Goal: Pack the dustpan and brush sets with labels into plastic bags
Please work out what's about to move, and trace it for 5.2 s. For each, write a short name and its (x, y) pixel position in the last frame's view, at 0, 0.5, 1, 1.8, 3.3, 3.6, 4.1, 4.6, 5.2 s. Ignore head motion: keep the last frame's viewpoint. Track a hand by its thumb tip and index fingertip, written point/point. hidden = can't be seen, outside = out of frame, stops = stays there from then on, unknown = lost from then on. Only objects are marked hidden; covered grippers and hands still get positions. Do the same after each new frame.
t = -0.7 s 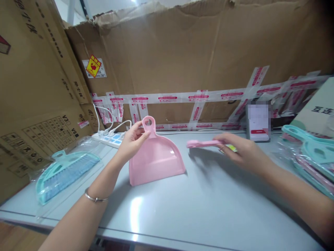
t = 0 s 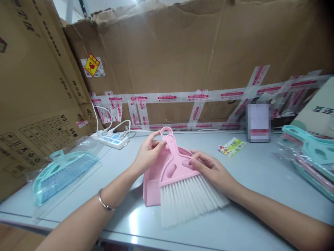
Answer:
pink dustpan: (157, 174) (166, 164) (174, 164) (188, 168) (186, 173) (187, 175) (178, 163) (178, 162) (171, 150)
pink brush with white bristles: (183, 176) (186, 161) (187, 158) (188, 163) (186, 167) (188, 168) (177, 158) (177, 157) (170, 144)
green and yellow paper label: (232, 147) (232, 147) (232, 147) (232, 147) (232, 147) (232, 147) (232, 147) (211, 153) (174, 164)
left hand: (167, 141)/(164, 132) (171, 146)/(178, 144) (170, 144)/(177, 144) (182, 156)/(180, 150) (181, 160)/(180, 155) (182, 161)/(181, 158) (172, 153)/(171, 151) (172, 153)/(169, 148) (168, 146)/(164, 141)
right hand: (190, 162)/(192, 169) (199, 149)/(199, 154) (201, 144)/(201, 150) (194, 145)/(199, 155) (173, 140)/(179, 144) (173, 143)/(181, 145) (232, 137)/(245, 141) unknown

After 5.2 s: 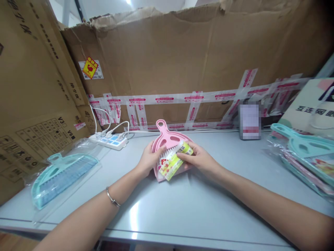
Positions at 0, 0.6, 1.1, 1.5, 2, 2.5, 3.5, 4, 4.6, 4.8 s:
pink dustpan: (170, 149) (169, 145) (182, 145) (183, 148) (176, 155) (174, 159) (180, 144) (184, 141) (177, 142) (176, 144)
pink brush with white bristles: (170, 144) (167, 140) (181, 139) (181, 142) (174, 150) (171, 153) (178, 140) (181, 136) (176, 137) (175, 140)
green and yellow paper label: (175, 160) (175, 147) (184, 146) (188, 150) (196, 162) (183, 161) (188, 151) (192, 148) (180, 146) (180, 149)
clear plastic bag: (76, 155) (76, 155) (76, 155) (82, 155) (134, 125) (157, 141) (171, 128) (180, 129) (175, 132) (175, 137)
left hand: (168, 145)/(164, 141) (168, 146)/(158, 136) (153, 139)/(150, 134) (90, 154)/(80, 149) (122, 127)/(124, 130) (149, 138)/(150, 141) (160, 139)/(156, 129) (178, 153)/(176, 142) (169, 152)/(167, 142) (169, 151)/(166, 143)
right hand: (176, 157)/(176, 150) (186, 142)/(197, 136) (184, 145)/(186, 138) (185, 146)/(186, 140) (186, 154)/(182, 147) (181, 155)/(178, 150) (187, 149)/(186, 139) (189, 147)/(189, 137) unknown

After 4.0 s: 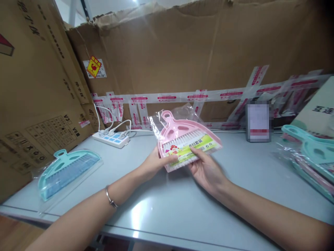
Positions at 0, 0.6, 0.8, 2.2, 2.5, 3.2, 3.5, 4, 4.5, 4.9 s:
pink dustpan: (184, 141) (177, 142) (177, 144) (174, 133) (175, 132) (177, 132) (175, 130) (176, 130) (176, 138) (176, 140)
pink brush with white bristles: (182, 136) (176, 137) (176, 139) (173, 128) (174, 127) (176, 127) (174, 126) (175, 126) (175, 135) (175, 137)
green and yellow paper label: (189, 149) (178, 147) (178, 149) (177, 137) (176, 137) (179, 135) (178, 136) (178, 141) (179, 149) (178, 150)
clear plastic bag: (178, 129) (174, 131) (175, 137) (175, 141) (175, 141) (178, 135) (176, 132) (177, 139) (177, 147) (176, 146)
left hand: (177, 153)/(176, 142) (169, 151)/(167, 141) (168, 150)/(167, 142) (162, 142)/(159, 148) (162, 141)/(159, 148) (168, 146)/(162, 146) (162, 143)/(154, 148) (162, 142)/(152, 136) (170, 150)/(158, 135) (168, 146)/(163, 137)

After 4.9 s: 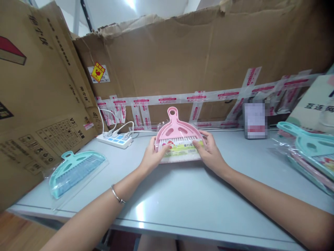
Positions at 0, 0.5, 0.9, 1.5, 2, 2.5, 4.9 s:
pink dustpan: (177, 139) (166, 140) (172, 139) (178, 144) (162, 146) (170, 171) (144, 134)
pink brush with white bristles: (177, 136) (166, 135) (173, 134) (177, 138) (165, 142) (178, 163) (193, 138)
green and yellow paper label: (180, 148) (173, 141) (184, 143) (190, 140) (206, 139) (217, 136) (217, 136)
clear plastic bag: (178, 142) (171, 145) (172, 135) (76, 141) (85, 147) stops
left hand: (170, 144)/(165, 137) (155, 135)/(155, 134) (150, 131)/(159, 132) (105, 122)/(89, 116) (149, 122)/(155, 127) (165, 150)/(169, 139) (186, 138)/(179, 132)
right hand: (193, 141)/(196, 133) (187, 148)/(185, 148) (187, 144)/(188, 140) (192, 143)/(191, 141) (205, 133)/(209, 128) (169, 152)/(175, 152) unknown

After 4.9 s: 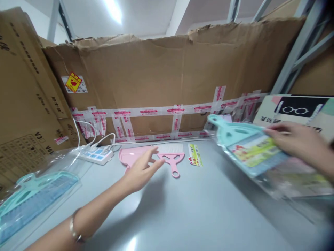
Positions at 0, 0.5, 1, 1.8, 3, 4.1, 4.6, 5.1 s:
teal dustpan: hidden (145, 153) (154, 161) (149, 171) (156, 167) (116, 140) (119, 155) (119, 155)
teal brush with blue bristles: hidden (142, 149) (150, 157) (145, 166) (153, 165) (161, 139) (168, 151) (168, 151)
green and yellow paper label: hidden (152, 157) (161, 170) (162, 181) (176, 172) (196, 155) stops
clear plastic bag: hidden (151, 165) (154, 165) (149, 147) (63, 159) stops
pink dustpan: (251, 159) (251, 159) (251, 159) (251, 159) (251, 159) (251, 159) (258, 155) (261, 154)
pink brush with white bristles: hidden (256, 157) (256, 157) (256, 157) (256, 157) (256, 157) (257, 151) (258, 148)
green and yellow paper label: hidden (261, 173) (261, 173) (261, 173) (261, 173) (261, 173) (265, 166) (266, 163)
clear plastic bag: hidden (249, 166) (249, 166) (249, 166) (249, 166) (249, 166) (261, 168) (266, 169)
left hand: (163, 157)/(159, 148) (130, 146)/(138, 160) (132, 142)/(143, 151) (122, 141)/(125, 152) (136, 159)/(139, 145) (122, 153)/(116, 153) (124, 165)/(135, 152) (126, 152)/(133, 147)

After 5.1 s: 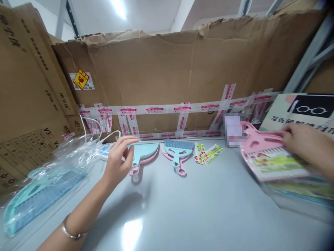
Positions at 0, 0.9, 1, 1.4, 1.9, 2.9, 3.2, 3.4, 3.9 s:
pink dustpan: (271, 153) (155, 145) (151, 143) (155, 148) (165, 169) (122, 135) (142, 150) stops
pink brush with white bristles: (268, 148) (153, 143) (150, 141) (154, 145) (163, 166) (176, 131) (172, 153) (176, 153) (176, 153)
green and yellow paper label: (277, 163) (196, 192) (208, 177) (214, 165) stops
clear plastic bag: (277, 169) (163, 150) (161, 147) (161, 154) (78, 142) (74, 150) stops
left hand: (134, 148)/(140, 143) (146, 145)/(145, 145) (142, 144)/(141, 144) (139, 148)/(150, 156) (60, 136)/(43, 137) (122, 144)/(115, 141) (132, 156)/(136, 158) (126, 161)/(140, 151) (142, 147)/(146, 143)
right hand: (279, 132)/(284, 137) (177, 164)/(181, 160) (190, 153)/(195, 150) (174, 152)/(177, 154) (180, 159)/(189, 155) (179, 141)/(178, 140) (177, 156)/(172, 158) (214, 148)/(210, 146) unknown

